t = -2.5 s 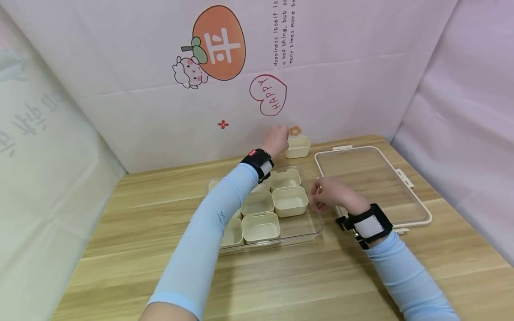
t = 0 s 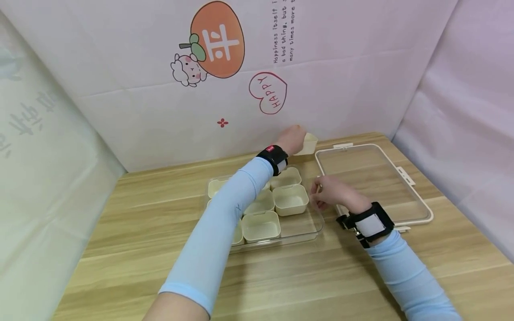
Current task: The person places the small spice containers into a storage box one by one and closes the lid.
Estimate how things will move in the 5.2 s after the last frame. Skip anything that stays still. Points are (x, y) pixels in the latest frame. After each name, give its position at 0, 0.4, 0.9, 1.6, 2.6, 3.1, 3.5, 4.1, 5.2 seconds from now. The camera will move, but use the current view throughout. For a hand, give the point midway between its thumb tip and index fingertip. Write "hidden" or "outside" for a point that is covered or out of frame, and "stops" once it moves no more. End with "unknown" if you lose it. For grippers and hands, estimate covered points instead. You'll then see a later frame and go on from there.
small cream spice container: (307, 144) (310, 141) (308, 140) (303, 151) (299, 171) (293, 188) (297, 199) (299, 211) (302, 217)
left hand: (305, 140) (307, 142) (303, 140) (294, 154) (282, 177) (274, 193) (278, 205) (281, 217) (286, 226)

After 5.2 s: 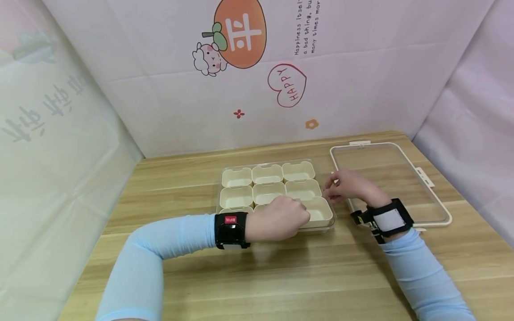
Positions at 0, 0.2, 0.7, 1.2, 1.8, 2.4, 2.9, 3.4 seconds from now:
left hand: (300, 220) (301, 221) (300, 225) (302, 226) (297, 230) (294, 231) (263, 202) (227, 187)
right hand: (331, 193) (331, 193) (331, 193) (331, 193) (331, 193) (330, 191) (348, 187) (368, 184)

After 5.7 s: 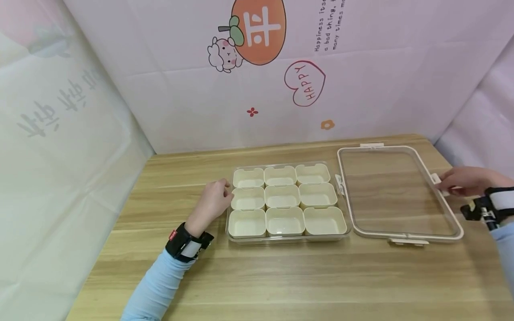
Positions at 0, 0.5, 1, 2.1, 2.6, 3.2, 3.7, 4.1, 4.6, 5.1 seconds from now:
clear lid with white rim and latches: hidden (392, 187) (393, 184) (393, 185) (394, 180) (396, 178) (397, 175) (393, 171) (381, 175) (369, 177)

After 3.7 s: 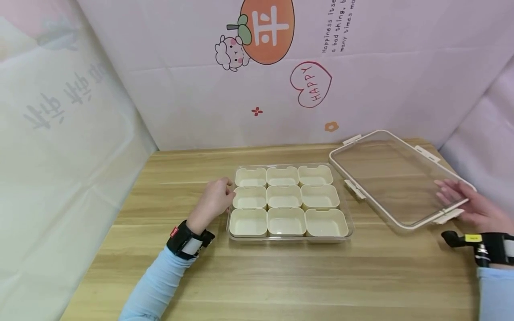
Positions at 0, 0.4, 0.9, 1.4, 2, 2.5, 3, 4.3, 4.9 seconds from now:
clear lid with white rim and latches: (400, 179) (396, 175) (384, 179) (371, 181) (353, 182) (335, 184) (319, 186) (293, 192) (294, 194)
left hand: (239, 189) (240, 189) (239, 188) (238, 190) (238, 194) (232, 198) (220, 197) (201, 199) (203, 199)
right hand: (458, 182) (458, 179) (444, 175) (429, 167) (406, 161) (383, 158) (364, 155) (332, 158) (331, 160)

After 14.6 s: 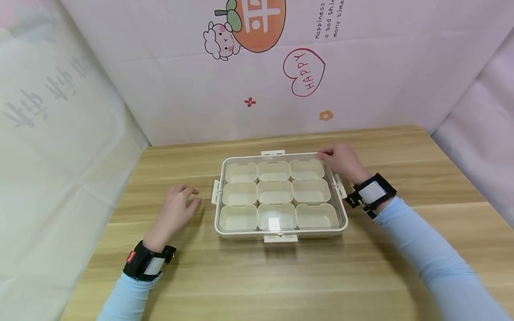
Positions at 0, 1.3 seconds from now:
left hand: (205, 197) (219, 183)

